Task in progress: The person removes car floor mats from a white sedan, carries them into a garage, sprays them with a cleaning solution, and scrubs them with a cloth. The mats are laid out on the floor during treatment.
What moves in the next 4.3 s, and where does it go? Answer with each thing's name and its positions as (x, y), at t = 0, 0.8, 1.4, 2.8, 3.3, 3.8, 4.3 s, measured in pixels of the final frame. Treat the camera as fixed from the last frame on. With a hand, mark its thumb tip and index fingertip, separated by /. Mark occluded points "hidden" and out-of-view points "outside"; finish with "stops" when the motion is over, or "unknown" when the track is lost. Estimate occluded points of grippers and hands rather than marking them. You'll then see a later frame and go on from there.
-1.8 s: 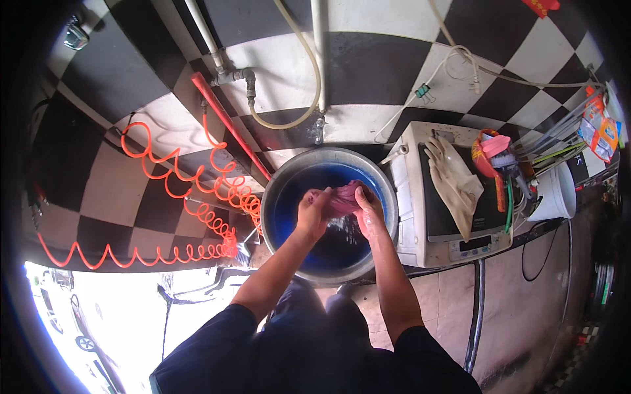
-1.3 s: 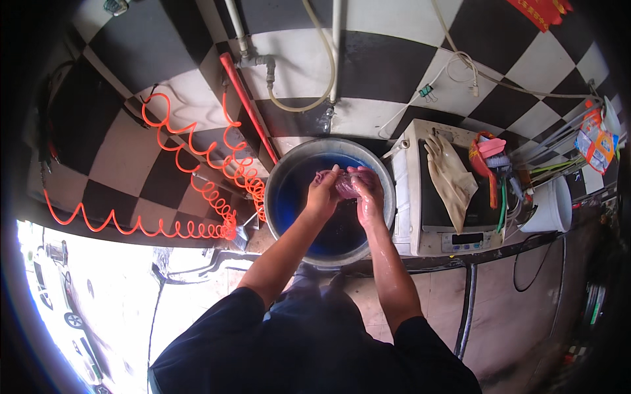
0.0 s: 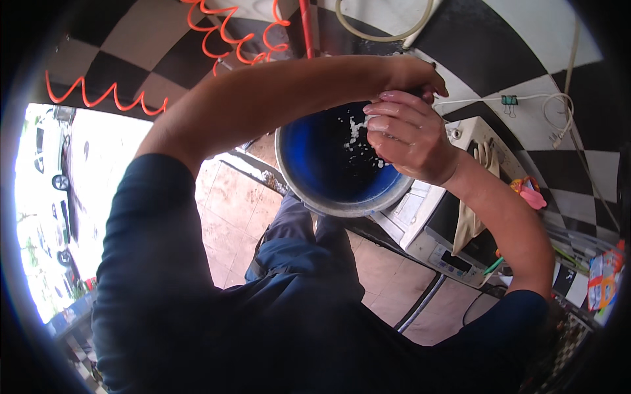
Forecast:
pink cloth: (419, 97) (175, 231) (144, 255) (62, 210) (54, 230) (57, 231) (56, 244)
left hand: (449, 93)/(426, 93) (333, 142)/(336, 141) (136, 256)/(141, 259) (67, 216)/(65, 215) (58, 218)/(60, 216) (53, 233)/(54, 230) (57, 247)/(58, 246)
right hand: (384, 141)/(380, 136) (301, 165)/(299, 154) (232, 203)/(234, 197) (56, 206)/(59, 208) (49, 234)/(51, 235) (57, 226)/(60, 227) (55, 239)/(56, 242)

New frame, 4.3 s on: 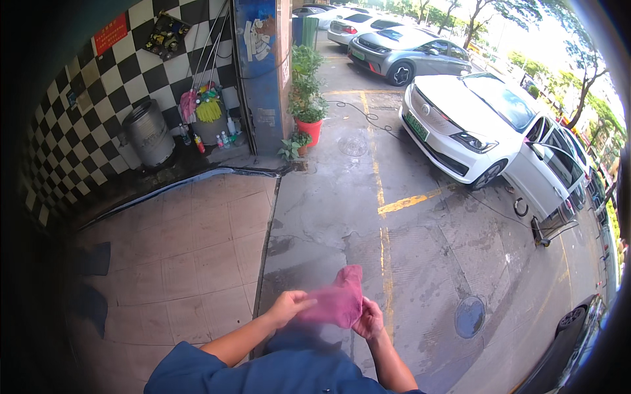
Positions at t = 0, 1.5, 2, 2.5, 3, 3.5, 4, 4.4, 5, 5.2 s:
pink cloth: (335, 300) (372, 72) (380, 65) (386, 57) (404, 51) (422, 55) (442, 60) (459, 66) (473, 73) (475, 74)
left hand: (316, 302)/(319, 302) (380, 72)/(379, 74) (386, 65)/(385, 65) (389, 56)/(389, 57) (407, 53)/(408, 53) (425, 57)/(425, 56) (445, 62)/(445, 62) (460, 68)/(460, 67) (474, 74)/(474, 74) (475, 75)/(475, 75)
right hand: (362, 299)/(347, 295) (387, 74)/(388, 75) (387, 62)/(383, 60) (387, 57)/(387, 55) (417, 73)/(418, 74) (431, 67)/(431, 69) (452, 85)/(454, 87) (474, 89)/(476, 90) stops

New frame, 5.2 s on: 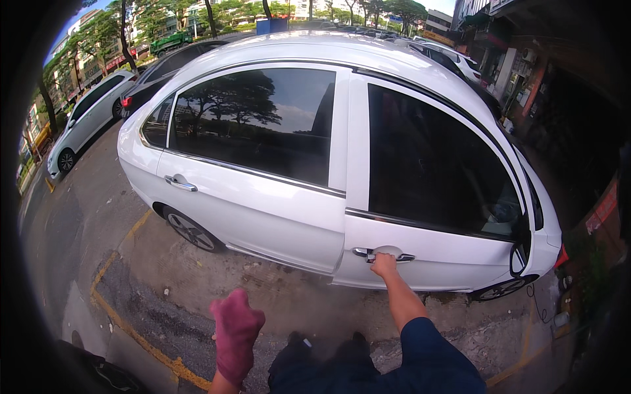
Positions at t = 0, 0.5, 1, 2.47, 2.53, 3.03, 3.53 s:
pink cloth: (236, 331) (222, 356) (244, 341) (385, 338) (406, 338) (473, 319) (478, 260)
white sedan front passenger door: (434, 229) (450, 313) (490, 352) (507, 366) stops
left hand: (251, 325)/(250, 326) (233, 358)/(232, 357) (260, 339)/(259, 338) (403, 341)/(413, 334) (419, 343)/(431, 336) (442, 319)/(452, 313) (302, 287)/(299, 292)
right hand: (375, 265)/(377, 262) (406, 383)/(415, 371) unknown

